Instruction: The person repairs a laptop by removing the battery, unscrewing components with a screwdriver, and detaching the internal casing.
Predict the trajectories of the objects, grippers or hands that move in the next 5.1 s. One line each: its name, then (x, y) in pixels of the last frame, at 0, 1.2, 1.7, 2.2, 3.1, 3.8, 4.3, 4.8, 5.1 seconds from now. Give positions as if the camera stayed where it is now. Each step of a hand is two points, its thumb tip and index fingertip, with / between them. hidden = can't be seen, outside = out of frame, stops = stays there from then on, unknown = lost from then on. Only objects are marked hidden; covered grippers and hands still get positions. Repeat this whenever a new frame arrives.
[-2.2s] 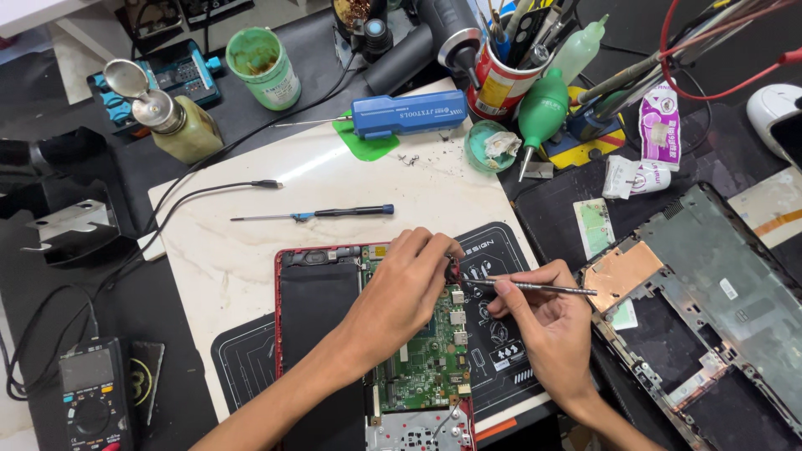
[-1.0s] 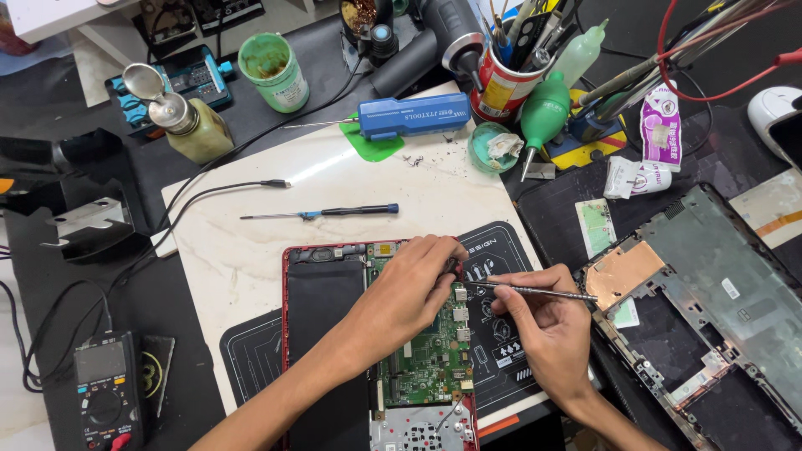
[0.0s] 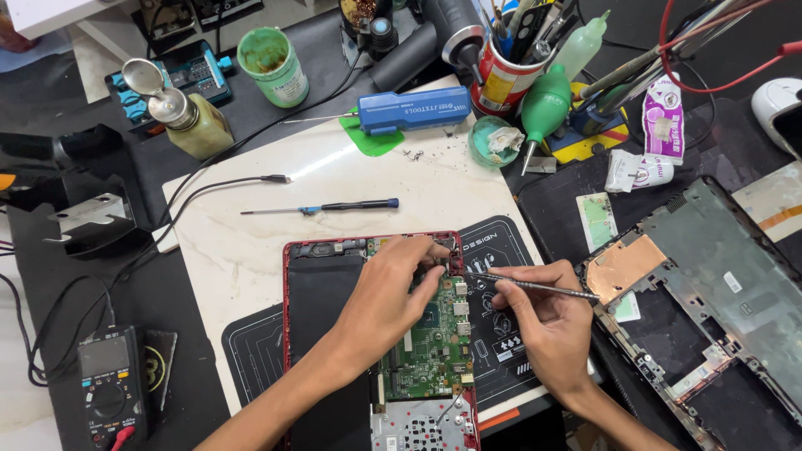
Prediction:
thin metal pry tool: (533, 284) (546, 247) (485, 234) (477, 229) (470, 231) (470, 245) (472, 246) (487, 273) (478, 273)
left hand: (440, 274)/(442, 255) (401, 286)/(412, 260) (391, 303)/(416, 263) (392, 304)/(422, 266) (395, 303)/(414, 268) (390, 304)/(412, 265) (429, 286)/(426, 256) (434, 279)/(434, 262) (433, 284)/(432, 266)
right hand: (506, 287)/(517, 280) (532, 252)/(519, 248) (452, 261)/(453, 248) (448, 257)/(453, 255) (442, 259)/(444, 260) (452, 267)/(458, 253) (457, 265)/(446, 247) (468, 283)/(466, 262) (465, 286)/(460, 263)

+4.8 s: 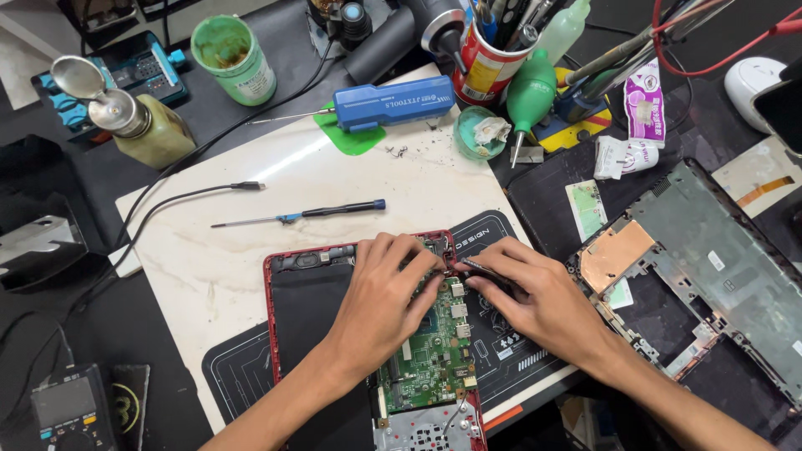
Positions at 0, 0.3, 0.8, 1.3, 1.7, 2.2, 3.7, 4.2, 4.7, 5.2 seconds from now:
thin metal pry tool: (491, 274) (483, 276) (480, 279) (478, 276) (477, 280) (477, 238) (462, 222) (453, 223) (446, 222) (440, 219)
left hand: (437, 285)/(437, 267) (437, 290)/(435, 272) (437, 293)/(433, 276) (438, 293)/(432, 275) (436, 284)/(430, 271) (433, 265)/(430, 259) (389, 296)/(407, 271) (401, 294)/(417, 271) (404, 306)/(419, 269) (395, 306)/(416, 265)
right hand: (473, 287)/(468, 265) (471, 290)/(463, 266) (479, 295)/(457, 270) (481, 292)/(457, 267) (481, 294)/(455, 269) (459, 255)/(452, 237) (437, 257)/(437, 250) (433, 255)/(434, 245) (431, 256)/(440, 240) (432, 250)/(447, 232)

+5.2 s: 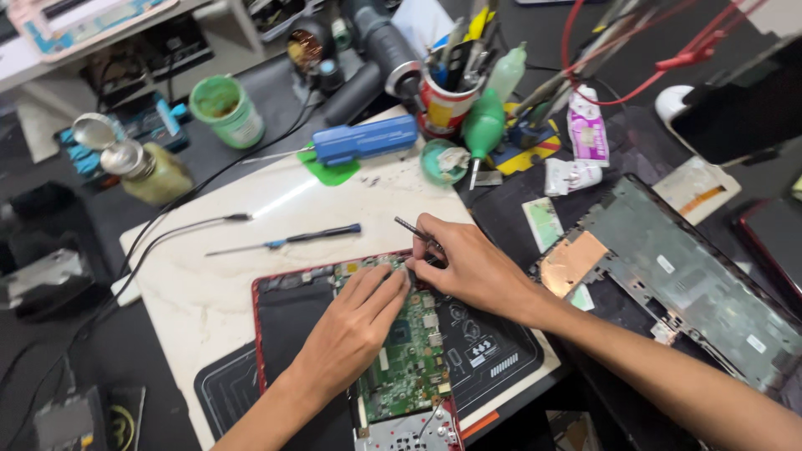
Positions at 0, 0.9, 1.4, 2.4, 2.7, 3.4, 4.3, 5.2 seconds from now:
thin metal pry tool: (420, 234) (641, 168) (620, 196) (564, 212) (585, 197) (623, 190) (530, 226) (642, 176)
left hand: (384, 316)/(400, 277) (372, 304)/(394, 279) (370, 306)/(394, 279) (368, 307)/(397, 277) (367, 307)/(397, 279) (370, 308)/(399, 278) (368, 306)/(400, 278) (384, 294)/(400, 277)
right hand: (414, 262)/(427, 245) (621, 179)/(630, 169) (604, 206)/(616, 195) (550, 219)/(573, 210) (568, 203)/(588, 197) (594, 195)/(622, 197) (512, 231)/(520, 224) (624, 184)/(638, 178)

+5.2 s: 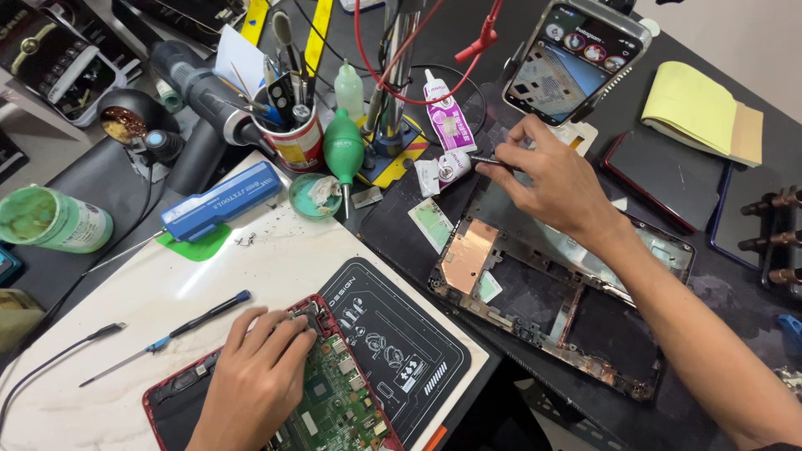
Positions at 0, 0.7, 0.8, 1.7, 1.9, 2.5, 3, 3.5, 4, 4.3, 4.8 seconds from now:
thin metal pry tool: (496, 163) (503, 170) (503, 166) (488, 160) (491, 156) (518, 151) (481, 120) (478, 104) (488, 97) (473, 167) (492, 162)
left hand: (299, 353)/(309, 331) (462, 294)/(456, 258) (464, 298)/(454, 259) (468, 300)/(454, 256) stops
right hand: (484, 175)/(495, 166) (488, 180)/(498, 168) (488, 179)/(497, 167) (474, 171)/(487, 164) (476, 168)/(494, 161) (499, 157)/(521, 159) (463, 128)/(487, 124) (457, 112)/(486, 105) (466, 108)/(492, 100) (463, 175)/(481, 169) (479, 172)/(497, 169)

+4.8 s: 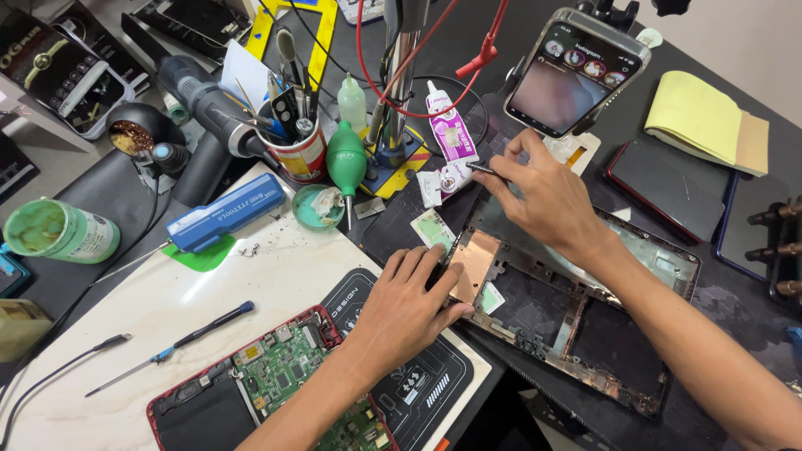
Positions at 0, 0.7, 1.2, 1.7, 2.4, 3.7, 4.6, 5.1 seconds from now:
thin metal pry tool: (490, 172) (490, 175) (504, 205) (550, 212) hidden hidden hidden hidden
black laptop bottom cover: (573, 287) (573, 287) (562, 288) (570, 297) (432, 279) (445, 268) (483, 296) (447, 311)
left hand: (470, 312)/(456, 266) (471, 314)/(456, 268) (450, 325)/(450, 284) (444, 319)/(451, 295) (250, 263)/(242, 241) (226, 385)/(213, 365) (224, 398)/(217, 368) (231, 413)/(218, 384)
right hand: (477, 182)/(495, 178) (478, 186)/(495, 183) (498, 219)/(505, 211) (535, 222)/(536, 213) (553, 220)/(552, 228) (554, 255)/(539, 249) (591, 224)/(572, 227) (526, 221)/(518, 221)

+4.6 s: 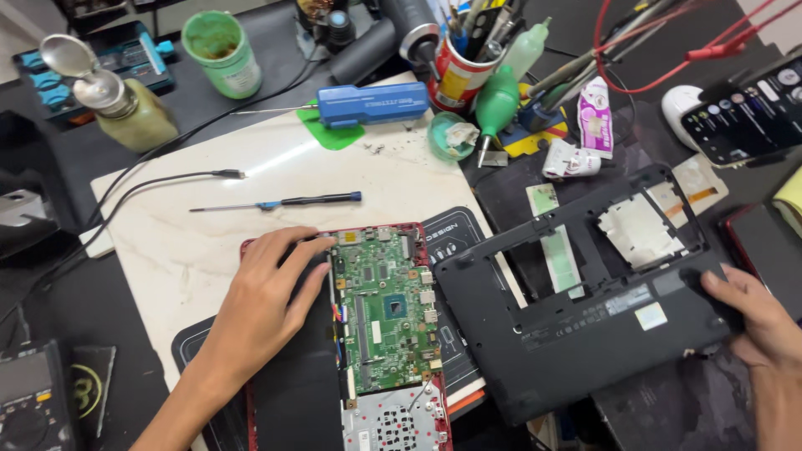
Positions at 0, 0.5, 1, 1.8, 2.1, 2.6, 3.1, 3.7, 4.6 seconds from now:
thin metal pry tool: hidden hidden hidden (354, 186) (352, 189) (350, 184) (341, 191) stops
black laptop bottom cover: (589, 294) (570, 290) (552, 281) stops
left hand: (324, 271)/(328, 241) (319, 288)/(321, 256) (327, 297)/(327, 259) (329, 303)/(327, 263) (329, 303)/(328, 262) (317, 302)/(319, 268) (311, 294)/(318, 267) (312, 290)/(324, 264) (311, 291)/(325, 268)
right hand: (711, 278)/(681, 272) (644, 244)/(630, 240) unknown

